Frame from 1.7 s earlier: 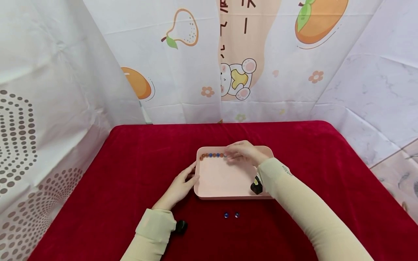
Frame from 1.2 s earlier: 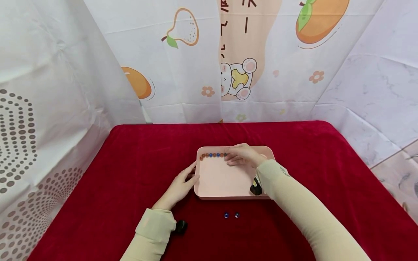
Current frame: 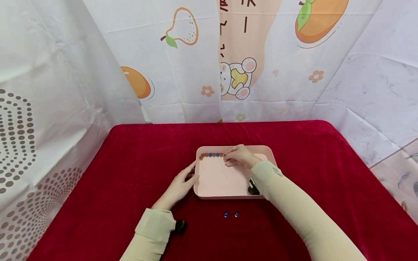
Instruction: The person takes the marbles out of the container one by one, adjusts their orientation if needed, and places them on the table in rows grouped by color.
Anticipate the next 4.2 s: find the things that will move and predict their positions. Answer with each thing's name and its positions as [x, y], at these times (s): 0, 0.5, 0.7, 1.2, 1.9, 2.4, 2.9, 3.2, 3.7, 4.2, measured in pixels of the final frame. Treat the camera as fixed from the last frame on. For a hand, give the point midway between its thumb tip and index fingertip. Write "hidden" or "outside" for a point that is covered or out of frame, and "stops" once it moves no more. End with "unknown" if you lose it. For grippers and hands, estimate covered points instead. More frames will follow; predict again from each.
blue glass marble: hidden hidden hidden hidden [231, 149] [233, 156] [238, 164] [241, 171] [245, 185] [249, 198]
right hand: [222, 157] [222, 159] [222, 158] [222, 157] [229, 152] [232, 159] [237, 167] [240, 174] [244, 189] [248, 204]

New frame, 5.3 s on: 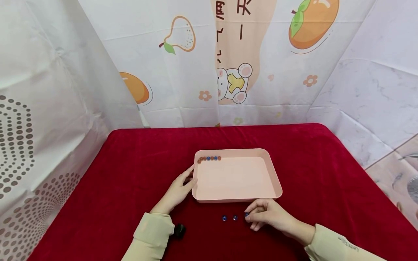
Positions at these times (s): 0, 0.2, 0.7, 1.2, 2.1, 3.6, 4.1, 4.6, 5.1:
right hand: [246, 220] [246, 220] [245, 222] [243, 221] [245, 220] [245, 207] [238, 196] [233, 183] [229, 172]

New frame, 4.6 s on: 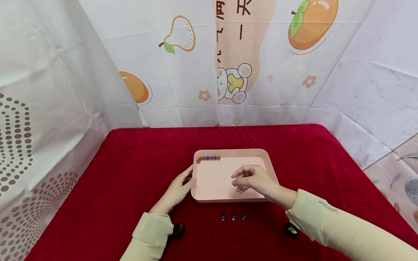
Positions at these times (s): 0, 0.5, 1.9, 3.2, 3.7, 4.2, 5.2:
right hand: [232, 183] [229, 172] [220, 151] [215, 157] [215, 159] stops

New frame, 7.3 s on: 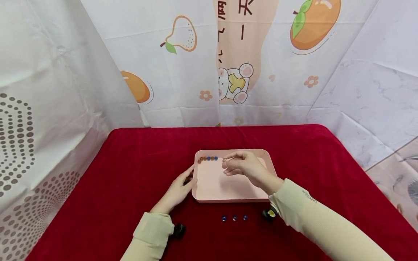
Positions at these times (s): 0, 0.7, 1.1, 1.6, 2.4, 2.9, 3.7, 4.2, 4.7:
amber glass marble: [225, 160] [226, 175] [226, 186] [227, 199] [228, 221] [226, 226] stops
right hand: [223, 163] [224, 179] [224, 191] [225, 205] [225, 227] [224, 234] [222, 234] [224, 234] [224, 214]

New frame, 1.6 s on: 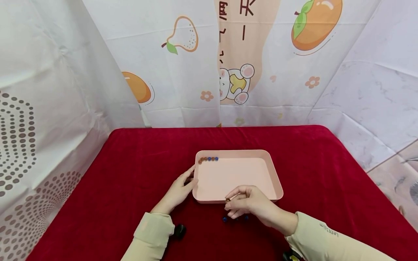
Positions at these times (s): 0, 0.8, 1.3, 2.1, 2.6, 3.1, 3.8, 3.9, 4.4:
amber glass marble: [227, 199] [228, 222] [227, 227] stops
right hand: [225, 206] [226, 228] [225, 234] [223, 235] [225, 234] [225, 215] [222, 182] [222, 177] [220, 161]

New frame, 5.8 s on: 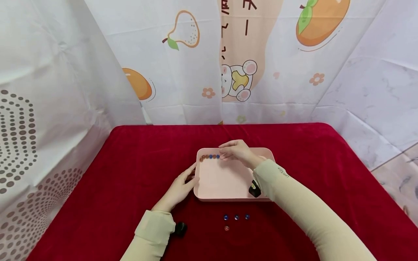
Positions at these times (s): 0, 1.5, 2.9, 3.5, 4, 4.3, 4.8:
blue glass marble: [218, 156] [217, 156] [217, 154] [220, 147] [226, 150] [234, 153] [239, 161]
right hand: [217, 150] [215, 157] [215, 156] [218, 150] [224, 152] [232, 155] [238, 164]

